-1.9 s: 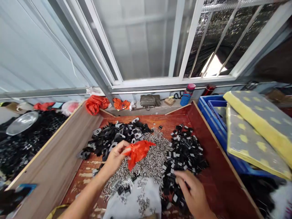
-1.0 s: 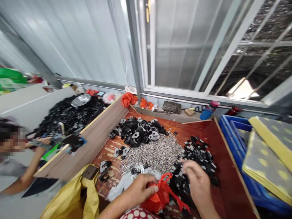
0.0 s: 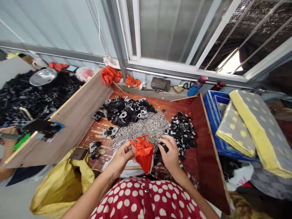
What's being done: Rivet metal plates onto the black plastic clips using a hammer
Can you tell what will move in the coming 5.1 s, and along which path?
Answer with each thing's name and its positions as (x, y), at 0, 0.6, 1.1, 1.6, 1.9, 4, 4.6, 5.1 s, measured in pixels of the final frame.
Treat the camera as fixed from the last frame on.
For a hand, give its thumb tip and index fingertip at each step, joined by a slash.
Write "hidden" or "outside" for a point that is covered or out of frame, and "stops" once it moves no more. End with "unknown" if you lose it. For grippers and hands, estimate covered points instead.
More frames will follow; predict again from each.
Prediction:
orange plastic bag: (144, 153) (146, 156) (149, 155) (145, 150) (145, 154) (147, 152) (148, 152) (150, 149)
clear plastic bowl: hidden hidden hidden hidden hidden hidden (181, 155) (176, 179)
left hand: (139, 150)/(137, 150) (144, 159)/(147, 155) (139, 149)/(136, 155) (141, 150)/(140, 149) (143, 154)/(144, 150) (137, 147)/(137, 147) (135, 150)/(135, 151) (137, 148)/(136, 150)
right hand: (160, 145)/(157, 142) (153, 153)/(147, 154) (162, 150)/(160, 151) (151, 150)/(149, 150) (147, 150)/(145, 153) unknown

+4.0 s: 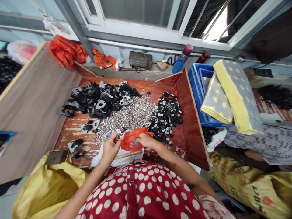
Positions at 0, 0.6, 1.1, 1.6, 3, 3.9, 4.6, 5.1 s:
orange plastic bag: (135, 139) (136, 139) (137, 136) (132, 137) (135, 145) (138, 143) (163, 158) (155, 151)
clear plastic bowl: hidden (169, 135) (167, 157) stops
left hand: (122, 137)/(122, 137) (120, 141)/(120, 141) (121, 139)/(120, 141) (122, 148)/(123, 148) (139, 159)/(140, 151) (134, 144)/(134, 148) (154, 147)/(150, 151) (139, 146)/(143, 152)

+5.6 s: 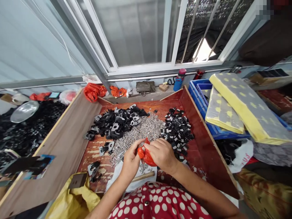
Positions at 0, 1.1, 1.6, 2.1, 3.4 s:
orange plastic bag: (147, 156) (145, 144) (149, 145) (143, 156) hidden
clear plastic bowl: (180, 177) (180, 177) (180, 177) (180, 177) (184, 170)
left hand: (145, 149)/(145, 142) (149, 151)/(149, 151) (147, 149)/(145, 153) (144, 160)/(144, 147) (169, 157)/(165, 157)
right hand: (149, 147)/(145, 147) (151, 146)/(149, 147) (150, 149)/(149, 154) (147, 149)/(146, 152) (187, 173)/(190, 172)

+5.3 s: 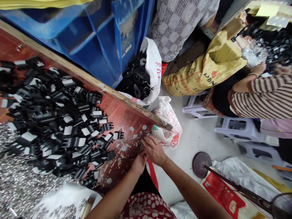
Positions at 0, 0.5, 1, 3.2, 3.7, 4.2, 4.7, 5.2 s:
clear plastic bowl: hidden hidden (149, 164) hidden hidden (139, 132) stops
right hand: (144, 148)/(139, 141) (147, 152)/(142, 143) (169, 153)/(166, 149) unknown

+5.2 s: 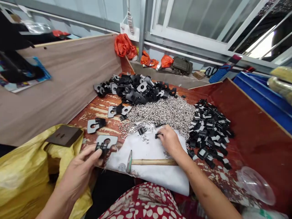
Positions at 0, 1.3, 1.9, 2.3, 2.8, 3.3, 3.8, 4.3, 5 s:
black clip with holed grey plate: (105, 146) (151, 161) (145, 158) (153, 156) (146, 153) (145, 155) (143, 164) (143, 162) (118, 188)
small black plastic clip piece: (158, 134) (152, 163) (144, 165) (153, 164) (142, 159) (140, 162) (141, 169) hidden hidden
left hand: (107, 151)/(109, 150) (152, 166)/(152, 166) (145, 168)/(144, 164) (157, 167)/(154, 169) (150, 158)/(144, 165) (140, 155)/(142, 158) (140, 155)/(142, 159) (139, 163)/(139, 166) (111, 177)/(114, 179)
right hand: (160, 134)/(157, 134) (153, 169)/(146, 162) (168, 137)/(169, 140) (163, 151)/(161, 153) (165, 137)/(162, 138) (164, 143)/(160, 144) (146, 162)/(146, 166) (145, 173)/(139, 178) (160, 168)/(161, 166)

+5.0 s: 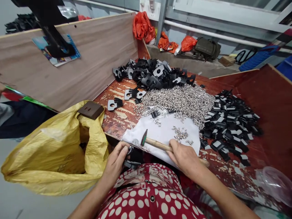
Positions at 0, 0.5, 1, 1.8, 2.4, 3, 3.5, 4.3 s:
green-headed hammer with wooden handle: (163, 147) (168, 148) (177, 156) (163, 145) (170, 150) stops
black clip with holed grey plate: (133, 156) (142, 156) (145, 155) (65, 155) hidden hidden hidden hidden
black clip with holed grey plate: (115, 104) (115, 104) (115, 104) (115, 104) (118, 101) (139, 138) (167, 148) (161, 144)
small black plastic clip piece: hidden hidden hidden hidden hidden hidden (170, 144) (162, 149)
left hand: (127, 146)/(129, 149) (138, 146)/(141, 145) (141, 147)/(147, 148) (65, 145)/(64, 145) (120, 98)/(123, 101) (136, 141)/(134, 143) (169, 148)/(167, 146) (163, 149)/(162, 151)
right hand: (171, 149)/(171, 148) (178, 157)/(170, 147) (185, 168)/(178, 151) (168, 149)/(163, 142) (164, 124)/(161, 125) (169, 130)/(165, 127) (174, 139)/(167, 138) (179, 141)/(172, 138)

